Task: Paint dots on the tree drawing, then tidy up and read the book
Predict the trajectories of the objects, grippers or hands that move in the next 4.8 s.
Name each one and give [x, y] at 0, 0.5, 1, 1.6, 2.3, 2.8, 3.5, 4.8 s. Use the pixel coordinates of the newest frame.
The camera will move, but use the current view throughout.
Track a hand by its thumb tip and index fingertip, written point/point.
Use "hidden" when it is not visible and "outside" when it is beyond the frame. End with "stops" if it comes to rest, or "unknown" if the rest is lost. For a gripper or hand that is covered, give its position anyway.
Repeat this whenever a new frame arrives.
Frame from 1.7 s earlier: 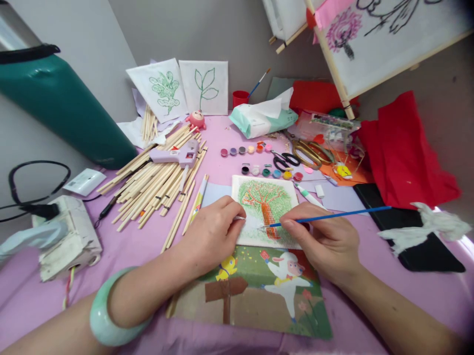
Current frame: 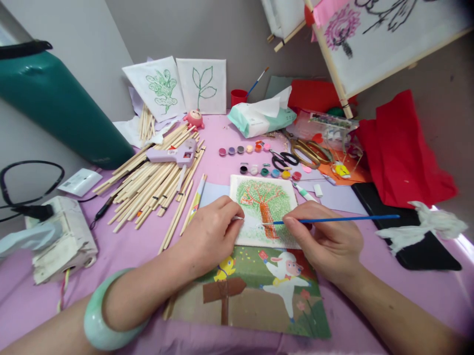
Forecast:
blue paintbrush: [330, 220] [335, 220] [342, 220] [330, 219] [329, 218] [326, 220] [322, 219] [311, 227]
right hand: [287, 221]/[285, 226] [290, 222]/[291, 227] [293, 222]/[295, 229] [285, 221]/[284, 226] [286, 219]/[286, 223] [285, 221]/[283, 226] [283, 220]/[281, 225] [274, 229]/[268, 230]

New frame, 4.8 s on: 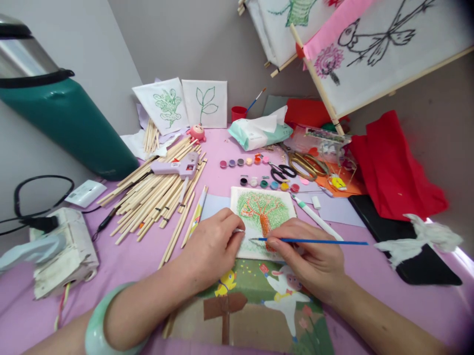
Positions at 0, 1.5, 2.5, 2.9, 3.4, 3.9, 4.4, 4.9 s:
blue paintbrush: [310, 241] [291, 168] [304, 199] [295, 207] [295, 208] [293, 208] [298, 206] [294, 207]
right hand: [274, 242]/[268, 243] [272, 175]/[266, 179] [284, 208]/[285, 218] [278, 218]/[278, 228] [275, 219]/[274, 227] stops

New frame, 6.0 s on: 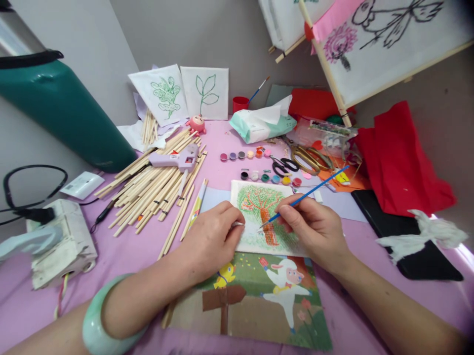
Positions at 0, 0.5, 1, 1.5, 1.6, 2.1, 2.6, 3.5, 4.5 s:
blue paintbrush: [304, 196] [300, 199] [303, 199] [313, 197] [310, 199] [305, 200] [302, 202] [295, 207] [300, 203]
right hand: [281, 208]/[280, 215] [277, 212]/[275, 220] [282, 211]/[281, 219] [288, 210]/[287, 218] [288, 210]/[287, 219] [283, 212]/[281, 219] [278, 214]/[278, 221] [270, 218]/[272, 233] [275, 215]/[273, 222]

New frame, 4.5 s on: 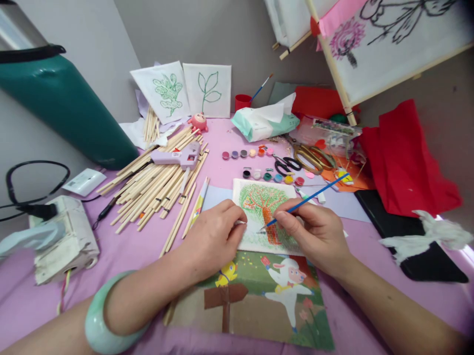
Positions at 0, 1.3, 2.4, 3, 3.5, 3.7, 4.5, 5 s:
blue paintbrush: [304, 202] [301, 206] [338, 186] [346, 206] [323, 211] [323, 211] [317, 211] [314, 212]
left hand: [240, 224]/[245, 228] [240, 224]/[244, 228] [235, 213]/[238, 216] [230, 213]/[233, 209] stops
right hand: [278, 214]/[276, 221] [272, 216]/[268, 227] [307, 192]/[299, 193] [317, 200]/[300, 215] [302, 209]/[295, 236] [299, 209]/[295, 235] [294, 209]/[286, 229] [291, 211]/[285, 236]

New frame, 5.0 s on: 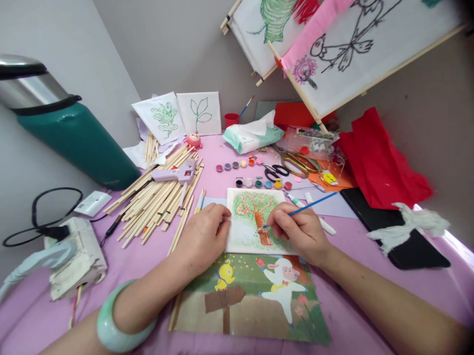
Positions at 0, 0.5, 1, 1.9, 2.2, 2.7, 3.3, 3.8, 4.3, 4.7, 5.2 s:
blue paintbrush: [296, 212] [296, 214] [301, 210] [318, 199] [318, 201] [307, 204] [301, 206] [299, 207] [317, 212] [315, 208] [313, 208]
small white tissue wad: hidden hidden hidden hidden [223, 202] [233, 214] [242, 224] [240, 227] hidden hidden hidden
left hand: [226, 221]/[230, 218] [226, 221]/[231, 219] [226, 221]/[230, 218] [224, 207]/[232, 202] [227, 201]/[227, 197] [238, 211]/[237, 205] [246, 221]/[252, 217] [245, 223]/[243, 227] [240, 225]/[250, 227] [259, 231]/[262, 233] [250, 234]/[258, 239]
right hand: [276, 213]/[275, 236] [272, 217]/[266, 235] [279, 210]/[271, 228] [293, 197]/[283, 205] [288, 202]/[281, 204] [285, 205]/[280, 212] [277, 207]/[275, 212] [277, 206]/[274, 215] [296, 207]/[290, 214] [298, 202]/[292, 209] [295, 203]/[289, 210]

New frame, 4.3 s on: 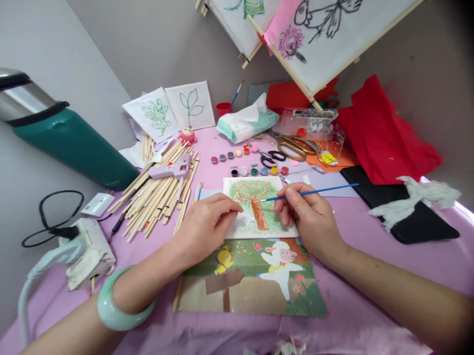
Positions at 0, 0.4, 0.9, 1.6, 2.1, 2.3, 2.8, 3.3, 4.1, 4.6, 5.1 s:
left hand: [233, 212]/[244, 214] [253, 216]/[257, 218] [246, 220]/[255, 225] [244, 213]/[252, 217] [240, 212]/[247, 216] [240, 213]/[248, 218] [240, 205]/[244, 204] [240, 208]/[241, 204] [243, 219]/[245, 226] [249, 218]/[251, 224] [247, 220]/[251, 227]

